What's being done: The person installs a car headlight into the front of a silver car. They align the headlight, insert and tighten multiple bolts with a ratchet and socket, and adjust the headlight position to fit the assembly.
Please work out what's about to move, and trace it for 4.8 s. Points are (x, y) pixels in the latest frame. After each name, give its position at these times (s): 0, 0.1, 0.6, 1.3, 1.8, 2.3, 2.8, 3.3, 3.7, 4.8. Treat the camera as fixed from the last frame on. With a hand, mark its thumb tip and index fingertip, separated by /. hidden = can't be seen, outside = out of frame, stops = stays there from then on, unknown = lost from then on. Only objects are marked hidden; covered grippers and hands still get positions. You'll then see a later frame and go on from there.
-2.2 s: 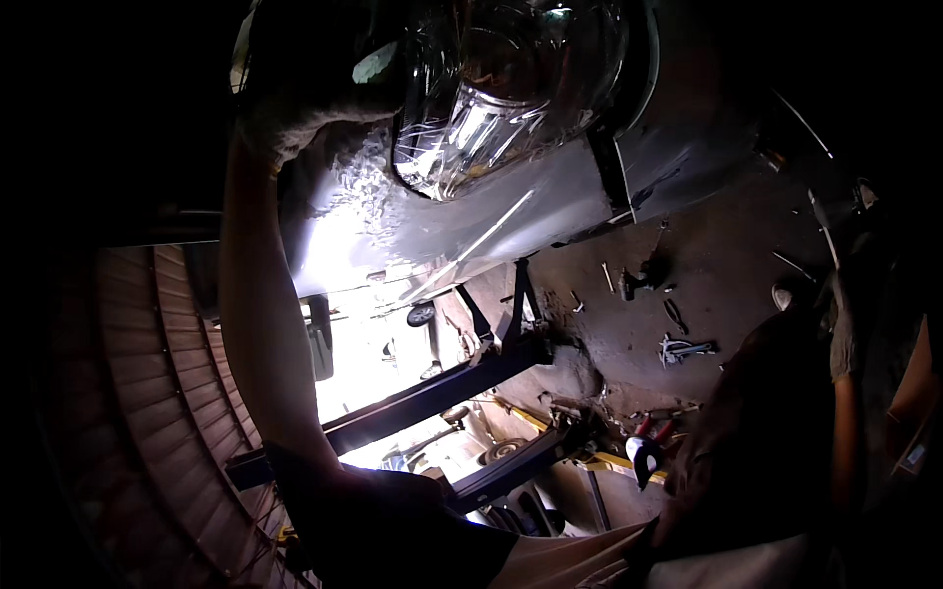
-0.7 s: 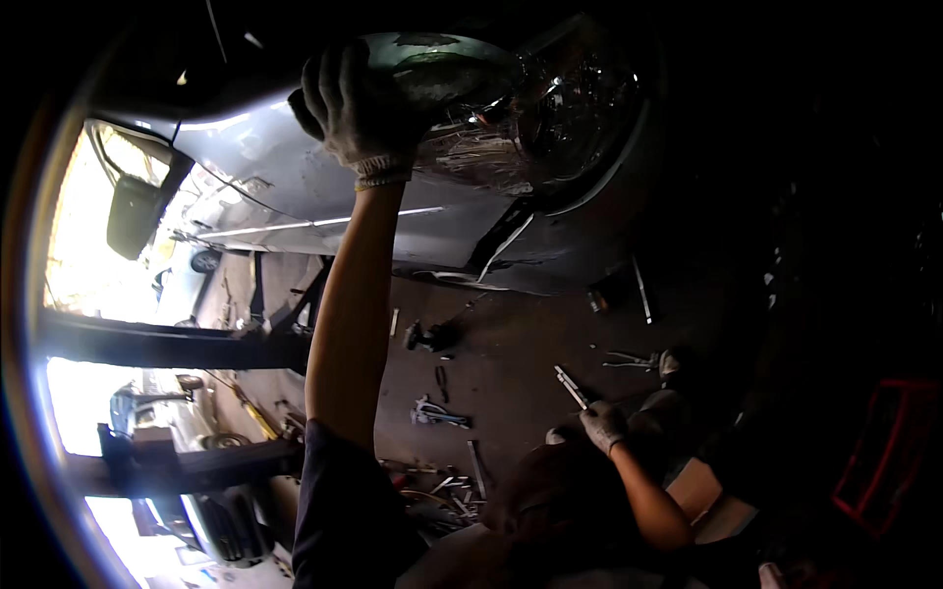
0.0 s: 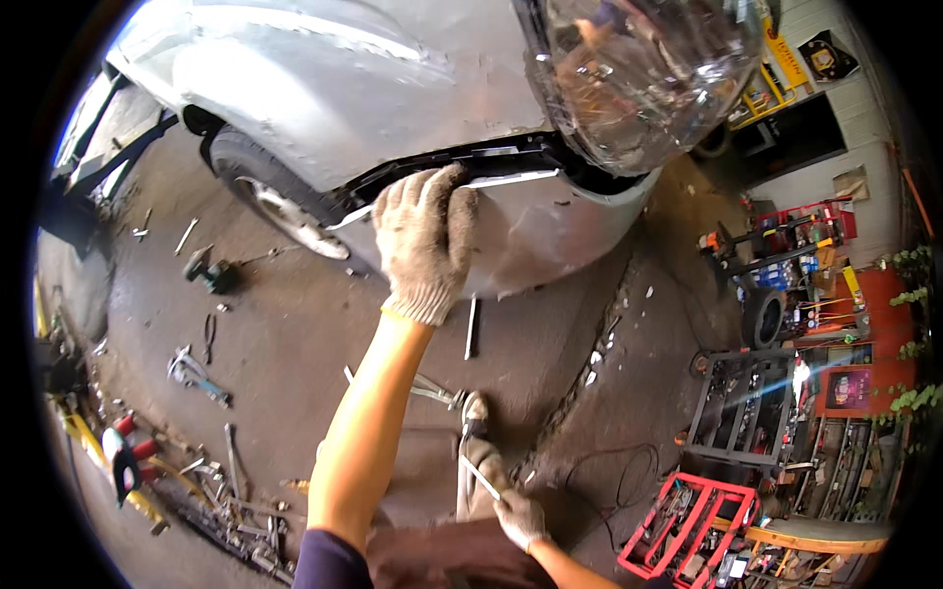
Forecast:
metal ratchet wrench with socket: (483, 482) (486, 473) (490, 469) (484, 463) (473, 459) (461, 466) (470, 467) (537, 448) (600, 446) (555, 439)
silver front bumper: (538, 233) (537, 236) (571, 227) (570, 240) (546, 240) (510, 236) (517, 236) (508, 231) stops
clear car headlight: (648, 74) (648, 74) (648, 74) (648, 74) (648, 74) (648, 74) (648, 74) (648, 74) (701, 96) (663, 73)
left hand: (468, 195)/(456, 169) (472, 200)/(463, 177) (485, 228)/(468, 197) (481, 230)/(467, 209) (453, 208)/(452, 192) (428, 194)/(427, 181) (551, 188)/(531, 159) (461, 81)/(468, 87) outside outside
right hand: (496, 499)/(502, 501) (499, 493)/(503, 492) (494, 481)/(496, 472) (493, 477)/(497, 473) (484, 471)/(487, 466) (467, 489)/(476, 484) (477, 475)/(481, 479) (539, 463)/(536, 465) (608, 456)/(607, 458) (583, 476)/(583, 476)

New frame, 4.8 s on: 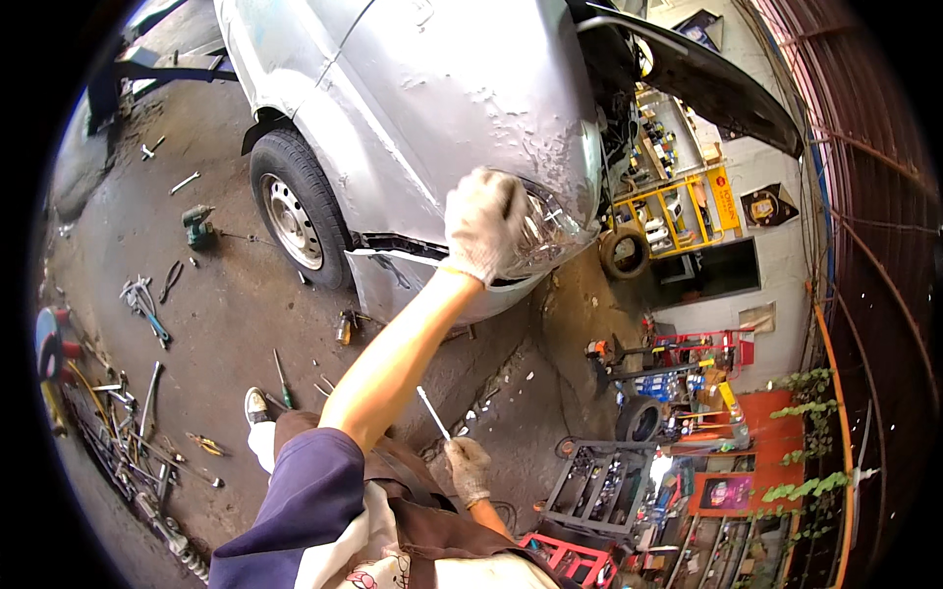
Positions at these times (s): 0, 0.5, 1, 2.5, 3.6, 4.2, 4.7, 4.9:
metal ratchet wrench with socket: (435, 415) (410, 399) (360, 356) (524, 390) (604, 254) (622, 250) (626, 270) (617, 283)
clear car headlight: (542, 228) (509, 239) stops
left hand: (520, 191)/(514, 181) (593, 161)/(595, 152) (608, 166)/(612, 166) (572, 211)/(575, 196) (621, 65)/(606, 48) (592, 32)/(582, 18) (665, 262)/(655, 257) (656, 274)/(642, 271)
right hand: (449, 444)/(449, 445) (417, 426)/(416, 430) (365, 382)/(365, 387) (524, 416)/(521, 423) (618, 278)/(613, 278) (635, 267)/(628, 269) (637, 279)/(634, 278) (629, 289)/(626, 291)

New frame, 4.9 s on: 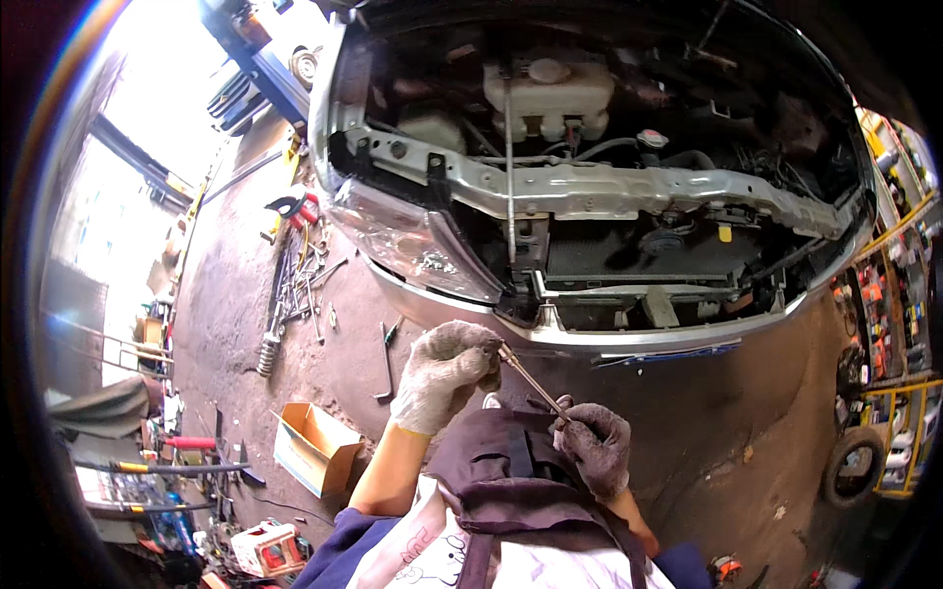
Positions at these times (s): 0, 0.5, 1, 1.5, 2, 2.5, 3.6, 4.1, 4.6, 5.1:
metal ratchet wrench with socket: (536, 386) (503, 433) (511, 348) (509, 313) (500, 296) (496, 295) (507, 285) (503, 284) (420, 332) (426, 406)
small metal bolt: (500, 350) hidden hidden hidden hidden hidden (539, 256) (533, 253) hidden hidden
left hand: (477, 355)/(486, 342) (488, 376)/(493, 382) (506, 301)/(509, 303) (509, 285)/(510, 267) (528, 254)/(504, 242) (506, 244)/(505, 224) (499, 243)/(501, 225) (501, 251)/(502, 228) (430, 263)/(438, 287) (422, 320)/(439, 324)
right hand: (569, 424)/(562, 423) (510, 473)/(518, 468) (503, 386)/(511, 375) (497, 332)/(501, 323) (482, 313)/(489, 311) (477, 315)/(483, 311) (476, 326)/(492, 316) (470, 324)/(491, 312) (407, 381)/(439, 355) (524, 266)/(525, 271)

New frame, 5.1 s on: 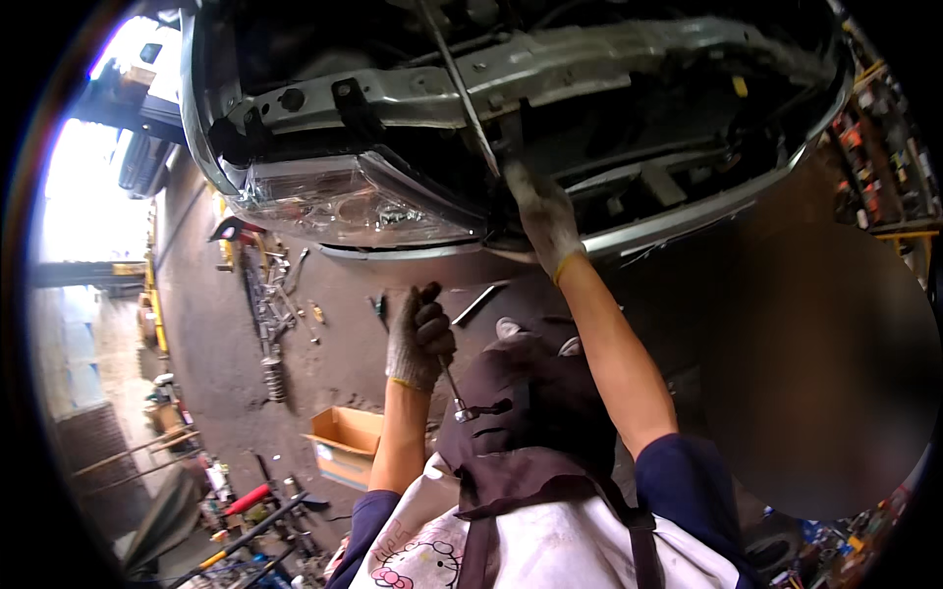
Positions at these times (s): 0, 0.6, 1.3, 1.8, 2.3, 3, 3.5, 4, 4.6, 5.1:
metal ratchet wrench with socket: (452, 384) (513, 319) (520, 301) (530, 305) (540, 308) (469, 323) (425, 332) (409, 309) (390, 283) (541, 276)
silver front bumper: (457, 265) (457, 265) (457, 265) (443, 267) (437, 243) (420, 237) (386, 237) (366, 251) (454, 263) (395, 265)
clear car headlight: (354, 202) (354, 202) (373, 202) (371, 190) (371, 170) (359, 156) (313, 176) (311, 174) (352, 188) (353, 205)
left hand: (409, 287)/(430, 285) (458, 235)/(472, 248) (459, 240)/(481, 255) (467, 240)/(490, 252) (483, 227)/(505, 233) (483, 233)/(505, 229) (390, 247)/(409, 237) (348, 236)/(362, 229) (332, 244)/(347, 248) (433, 242)/(448, 232)
right hand: (509, 180)/(510, 186) (510, 159)/(533, 153) (531, 179)/(538, 176) (538, 171)/(551, 168) (565, 155)/(573, 144) (575, 158)/(577, 147) (528, 227)/(527, 204) (551, 208)/(532, 188) (497, 184)/(479, 184) (470, 167)/(445, 170)

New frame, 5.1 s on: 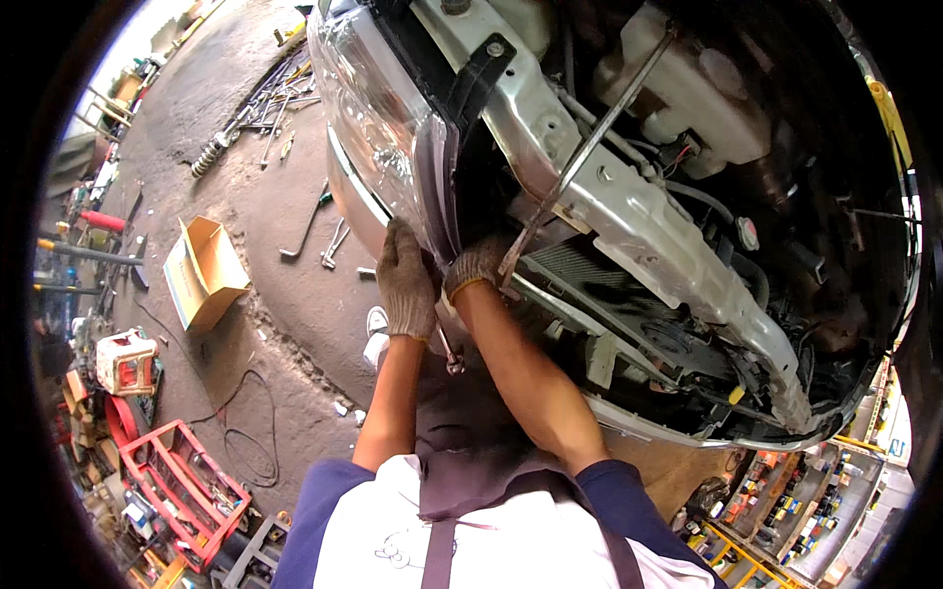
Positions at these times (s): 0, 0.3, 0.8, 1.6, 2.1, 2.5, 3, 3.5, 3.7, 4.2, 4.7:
metal ratchet wrench with socket: (445, 339) (451, 335) (441, 378) (452, 349) (466, 340) (460, 349) (466, 301) (470, 309) (473, 314) (469, 363) (482, 363)
silver front bumper: (358, 199) (360, 204) (373, 232) stops
left hand: (401, 224)/(420, 228) (401, 221)/(425, 229) (430, 256)/(446, 269) (449, 232)/(468, 246) (468, 220)/(472, 236) (462, 224)/(472, 241) (467, 224)/(482, 238) (475, 235)/(486, 241) (486, 241)/(494, 246) (498, 244)/(506, 254) (500, 243)/(500, 252)
right hand: (493, 200)/(476, 177) (457, 204)/(467, 186) (470, 248)/(479, 239) (430, 248)/(436, 244) (472, 214)/(445, 208) (488, 283)/(462, 273) (469, 342)/(462, 334) (459, 350)/(458, 333) (464, 346)/(486, 313) (472, 313)/(497, 270) (493, 272)/(510, 240)

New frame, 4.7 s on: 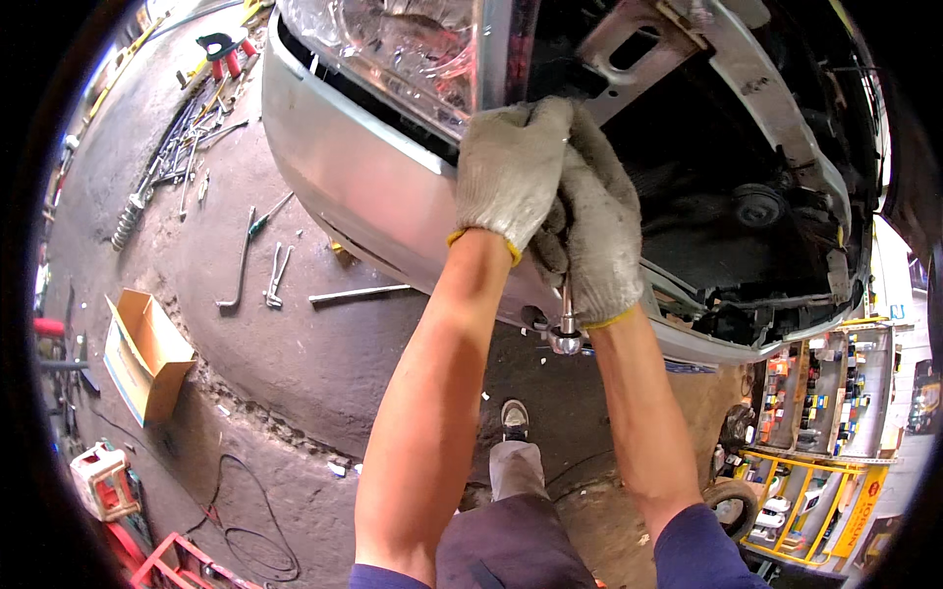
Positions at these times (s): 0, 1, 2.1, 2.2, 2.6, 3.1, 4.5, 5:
metal ratchet wrench with socket: (567, 302) (631, 252) (673, 207) (671, 205) (654, 198) (651, 206) (644, 231) (723, 351)
clear car headlight: (420, 59) (413, 28) (481, 18) (473, 25) (464, 11) (466, 15) outside (398, 46)
small metal bolt: hidden (587, 103) (612, 78) (609, 78) (587, 73) (583, 90) hidden hidden
left hand: (565, 102)/(545, 138) (487, 66)/(395, 68) (503, 63)/(408, 59) (496, 64)/(403, 61) (476, 67)/(392, 66) (480, 63)/(396, 59) (494, 87)/(425, 58) (458, 94)/(389, 81)
right hand: (561, 148)/(561, 114) (596, 124)/(577, 104) (621, 104)/(603, 82) (621, 103)/(601, 83) (602, 101)/(579, 68) (594, 113)/(578, 104) (597, 113)/(578, 125) (682, 277)/(666, 269)

